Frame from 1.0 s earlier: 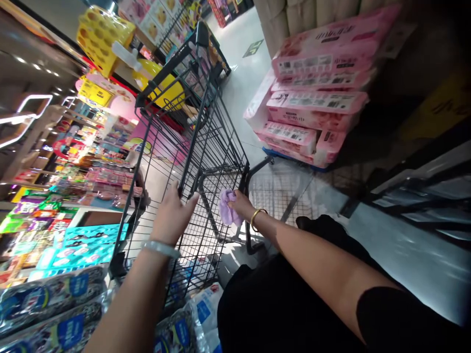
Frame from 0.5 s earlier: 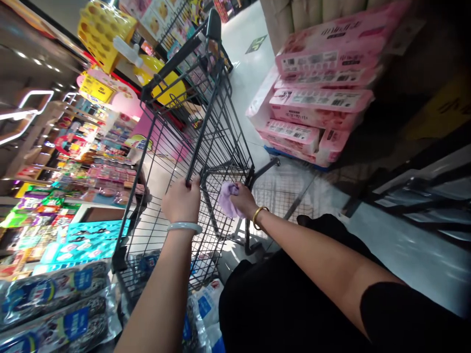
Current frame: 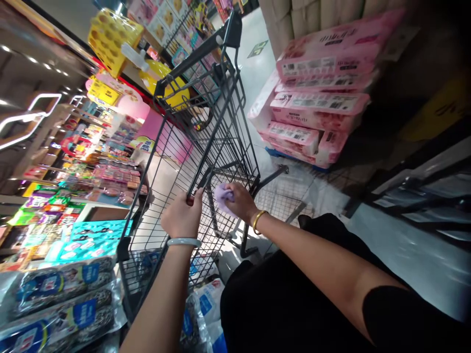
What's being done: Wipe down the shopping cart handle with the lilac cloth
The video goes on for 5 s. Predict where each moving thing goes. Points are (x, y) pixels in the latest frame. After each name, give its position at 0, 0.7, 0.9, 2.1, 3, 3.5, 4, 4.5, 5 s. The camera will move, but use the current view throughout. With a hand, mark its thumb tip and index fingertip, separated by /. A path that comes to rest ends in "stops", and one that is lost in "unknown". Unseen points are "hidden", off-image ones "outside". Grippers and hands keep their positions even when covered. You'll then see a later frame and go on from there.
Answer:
black wire shopping cart: (190, 178) (189, 184) (188, 183) (169, 230) (161, 236) (157, 214) (174, 208) (180, 205) (169, 200)
lilac cloth: (224, 196) (235, 187) (236, 182) (250, 205) (250, 225) (249, 198) (263, 201) (261, 203) (246, 221)
left hand: (201, 189)/(194, 204) (197, 202)/(190, 218) (196, 205)/(190, 221) (198, 238)/(196, 241) (193, 240)/(195, 239) (179, 219)/(187, 207) (237, 182)/(235, 172) (228, 190)/(230, 175) (209, 196)/(213, 191)
right hand: (226, 197)/(222, 188) (240, 191)/(235, 182) (243, 186)/(239, 174) (250, 210)/(255, 186) (254, 222)/(249, 208) (261, 204)/(243, 198) (273, 194)/(258, 194) (268, 203)/(256, 203) (255, 216)/(243, 218)

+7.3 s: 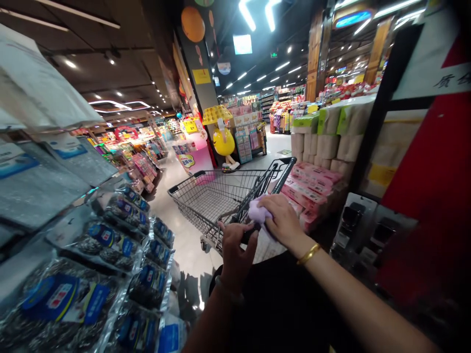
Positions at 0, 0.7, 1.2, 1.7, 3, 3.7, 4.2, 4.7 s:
black wire shopping cart: (227, 196) (214, 206) (190, 222) (189, 221) (197, 218) (208, 216) stops
lilac cloth: (258, 212) (247, 227) (220, 227) (221, 227) (223, 247) (239, 234) (220, 243) (253, 218)
left hand: (253, 233)/(253, 235) (227, 258)/(232, 255) (201, 281)/(207, 278) (194, 277)/(197, 282) (205, 270)/(208, 269) (207, 269)/(205, 262) (214, 269)/(211, 257) (222, 262)/(213, 254)
right hand: (269, 218)/(257, 211) (250, 222)/(240, 218) (222, 228)/(215, 230) (226, 222)/(216, 224) (237, 252)/(224, 246) (252, 235)/(242, 227) (229, 252)/(222, 255) (253, 230)/(243, 227)

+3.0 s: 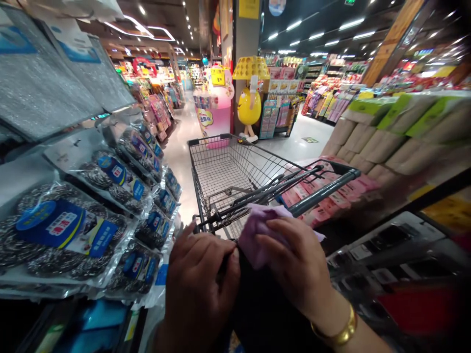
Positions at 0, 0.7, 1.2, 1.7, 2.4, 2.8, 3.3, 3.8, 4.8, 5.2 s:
black wire shopping cart: (234, 184) (244, 186) (246, 187) (244, 188) (242, 189) (239, 184) (242, 185) (252, 182) (258, 178) (267, 175)
lilac cloth: (261, 231) (285, 222) (260, 227) (305, 207) (302, 208) (310, 196) (314, 203) (294, 213) (321, 206) (335, 209)
left hand: (235, 252)/(240, 252) (234, 248)/(231, 239) (247, 254)/(241, 236) (251, 245)/(240, 231) (239, 235)/(222, 251) (235, 234)/(222, 251) (226, 234)/(217, 254) (262, 224)/(255, 237) (241, 201)/(235, 210) (287, 206)/(279, 210)
right hand: (278, 243)/(266, 232) (301, 228)/(294, 216) (269, 241)/(261, 241) (301, 222)/(289, 215) (304, 217)/(293, 207) (314, 207)/(306, 195) (316, 208)/(314, 197) (299, 220)/(298, 207) (320, 214)/(321, 200) (324, 220)/(326, 202)

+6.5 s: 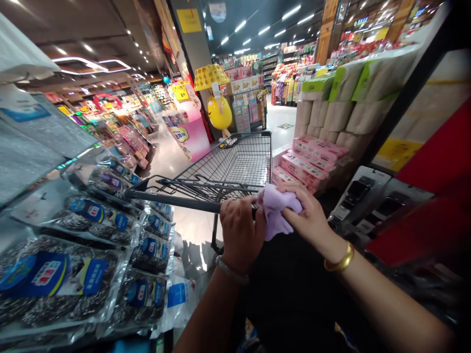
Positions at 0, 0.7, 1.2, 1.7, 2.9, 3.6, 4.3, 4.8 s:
black wire shopping cart: (230, 175) (232, 177) (231, 176) (228, 177) (220, 178) (210, 182) (213, 183) (216, 185)
lilac cloth: (276, 209) (252, 219) (234, 224) (232, 221) (205, 227) (215, 220) (194, 221) (191, 222)
left hand: (260, 209)/(260, 202) (228, 219)/(235, 227) (221, 233)/(219, 230) (211, 236)/(211, 230) (179, 247)/(184, 249) (160, 246)/(172, 247) (154, 233)/(157, 234) (195, 227)/(189, 214)
right hand: (283, 204)/(276, 191) (255, 224)/(253, 206) (243, 230)/(240, 212) (240, 226)/(238, 210) (222, 228)/(214, 215) (228, 228)/(219, 215) (207, 228)/(200, 223) (209, 233)/(204, 233)

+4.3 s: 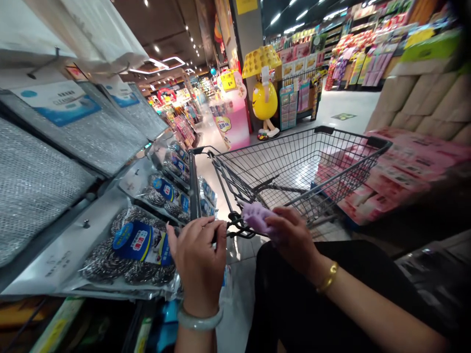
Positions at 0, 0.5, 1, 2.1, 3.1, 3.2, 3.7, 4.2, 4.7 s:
black wire shopping cart: (291, 178) (286, 181) (283, 178) (286, 176) (281, 175) (281, 176) (283, 173) stops
lilac cloth: (258, 218) (253, 218) (285, 225) (275, 212) (294, 202) (295, 201) (307, 194) (298, 194) (298, 196)
left hand: (225, 225)/(225, 225) (262, 226)/(256, 210) (284, 220)/(278, 199) (268, 216)/(268, 200) (290, 209)/(281, 196) (289, 210)/(281, 196) (277, 202)/(272, 191) (268, 197)/(263, 189) (272, 190)/(263, 189)
right hand: (272, 229)/(267, 222) (269, 233)/(263, 232) (288, 226)/(280, 220) (291, 217)/(282, 210) (302, 206)/(295, 196) (307, 203)/(297, 190) (317, 188)/(306, 179) (311, 188)/(300, 180) (311, 192)/(301, 182)

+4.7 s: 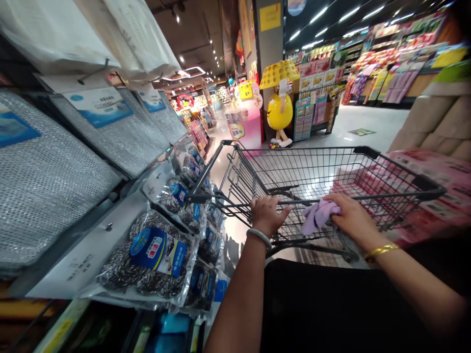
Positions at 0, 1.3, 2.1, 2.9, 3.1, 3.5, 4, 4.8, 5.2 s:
black wire shopping cart: (305, 188) (306, 184) (307, 180) (315, 177) (311, 175) (316, 177) (318, 181) (316, 186) (314, 186)
lilac cloth: (319, 215) (354, 196) (352, 190) (346, 207) (372, 208) (370, 214) (375, 235) (389, 237) (393, 233)
left hand: (291, 206)/(280, 204) (287, 196)/(275, 196) (286, 187)/(278, 190) (338, 192)/(332, 197) (339, 194)/(331, 198) (350, 196)/(342, 200) (368, 214)/(358, 213) (397, 256)/(378, 221) (389, 236)/(380, 222)
right hand: (334, 213)/(322, 200) (370, 190)/(362, 183) (369, 187)/(366, 186) (368, 207)/(352, 197) (381, 210)/(366, 203) (396, 211)/(374, 204) (385, 234)/(371, 231) (397, 237)/(386, 223) (387, 242)/(388, 222)

